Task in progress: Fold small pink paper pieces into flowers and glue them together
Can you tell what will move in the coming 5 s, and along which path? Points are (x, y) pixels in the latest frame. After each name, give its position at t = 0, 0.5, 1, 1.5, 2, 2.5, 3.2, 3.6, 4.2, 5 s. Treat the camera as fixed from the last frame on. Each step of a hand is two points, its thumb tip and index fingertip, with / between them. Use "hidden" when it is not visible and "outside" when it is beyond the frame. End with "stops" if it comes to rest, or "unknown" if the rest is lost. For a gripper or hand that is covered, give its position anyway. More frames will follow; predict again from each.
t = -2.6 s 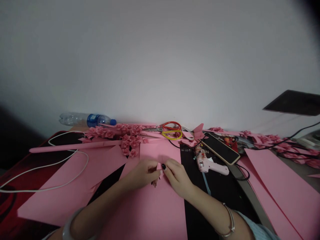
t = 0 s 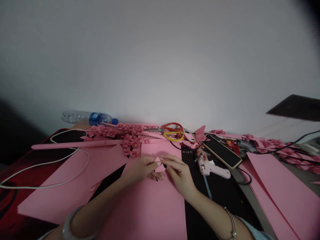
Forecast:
left hand: (165, 162)/(162, 170) (165, 161)/(162, 167) (166, 163)/(162, 169) (166, 163)/(162, 168) (166, 164)/(161, 168) (167, 169)/(163, 173) (165, 170)/(164, 173) (168, 170)/(164, 173) (166, 168)/(165, 173) (166, 165)/(161, 167)
right hand: (167, 164)/(159, 161) (167, 165)/(165, 172) (166, 166)/(167, 171) (166, 167)/(167, 173) (166, 169)/(166, 173) (165, 164)/(171, 175) (165, 165)/(171, 176) (165, 165)/(170, 176) (167, 161)/(170, 171) (170, 163)/(168, 158)

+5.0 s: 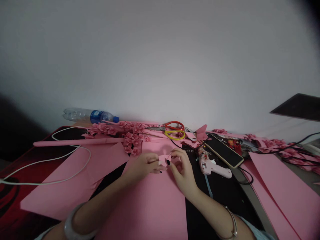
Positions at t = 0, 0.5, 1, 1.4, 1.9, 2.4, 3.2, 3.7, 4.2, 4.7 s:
small folded pink paper piece: (164, 161) (165, 162) (165, 164) stops
left hand: (167, 164)/(162, 166) (168, 167)/(164, 167) (169, 168)/(165, 169) (168, 171)/(166, 173) (170, 172)/(168, 172) (167, 164)/(167, 168) (167, 165)/(165, 169) (167, 164)/(166, 169) (167, 165)/(166, 170) (166, 169)/(164, 172)
right hand: (171, 162)/(169, 157) (170, 163)/(167, 158) (170, 162)/(168, 163) (169, 163)/(171, 169) (168, 165)/(169, 171) (166, 166)/(167, 172) (168, 161)/(170, 158) (168, 162)/(166, 162) stops

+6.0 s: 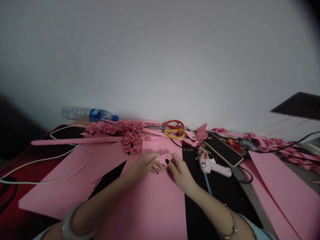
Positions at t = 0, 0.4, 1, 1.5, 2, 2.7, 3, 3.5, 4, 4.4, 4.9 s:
small folded pink paper piece: (163, 159) (163, 159) (163, 162) (163, 159) (165, 160) (163, 160) (162, 162) (161, 160) (161, 163) (161, 168) (163, 168)
left hand: (163, 157)/(160, 164) (163, 161)/(161, 164) (164, 163)/(160, 168) (161, 159)/(162, 165) (159, 159)/(167, 157) (165, 164)/(163, 167) (166, 163)/(165, 165) (162, 164)/(165, 167) (161, 168)/(162, 174) (163, 174)/(163, 180) (168, 175)/(168, 182)
right hand: (167, 161)/(169, 165) (165, 161)/(169, 169) (168, 159)/(169, 167) (168, 161)/(166, 164) (171, 164)/(165, 158) (168, 160)/(168, 171) (167, 162)/(168, 170) (166, 164)/(164, 160) (166, 166)/(163, 164) (164, 167)/(165, 173) (166, 165)/(166, 172)

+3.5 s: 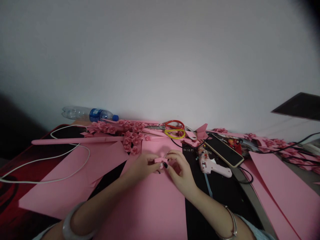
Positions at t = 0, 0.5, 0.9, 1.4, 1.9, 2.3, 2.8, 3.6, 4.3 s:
small folded pink paper piece: (162, 161) (161, 163) (161, 168) (163, 168) (163, 167) (163, 167) (164, 167) (164, 169) (165, 170)
left hand: (162, 164)/(165, 167) (161, 168)/(162, 174) (163, 175)/(163, 181) (169, 176)/(168, 182) (169, 169)/(167, 177) (170, 169)/(167, 177) (170, 170)/(167, 179) (167, 173)/(162, 180) unknown
right hand: (166, 165)/(164, 161) (166, 166)/(164, 164) (164, 167)/(165, 173) (166, 165)/(166, 172) (172, 163)/(161, 166) (173, 164)/(161, 166) (169, 162)/(167, 162) (170, 160)/(171, 168) (160, 176)/(170, 178)

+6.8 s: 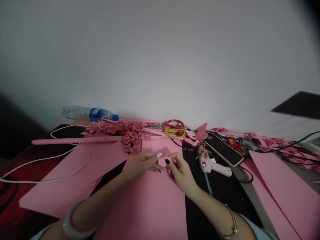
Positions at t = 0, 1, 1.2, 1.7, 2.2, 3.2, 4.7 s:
left hand: (164, 154)/(156, 165) (162, 155)/(163, 163) (161, 155)/(164, 161) (163, 161)/(164, 161) (162, 161)/(163, 164) (164, 162)/(162, 168) (160, 163)/(162, 154)

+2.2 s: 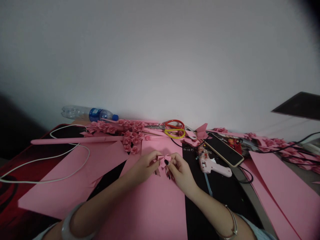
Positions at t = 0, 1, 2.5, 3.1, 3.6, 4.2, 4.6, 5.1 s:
left hand: (162, 161)/(162, 164) (164, 162)/(162, 168) (160, 163)/(162, 154) (164, 172)/(166, 156) (159, 171)/(167, 155) (163, 164)/(165, 153) (163, 163)/(164, 157) (163, 166)/(162, 160)
right hand: (165, 159)/(169, 165) (163, 164)/(168, 168) (166, 159)/(168, 166) (164, 163)/(169, 170) (163, 166)/(167, 171) (165, 161)/(174, 169) (165, 161)/(173, 171) (163, 163)/(172, 172)

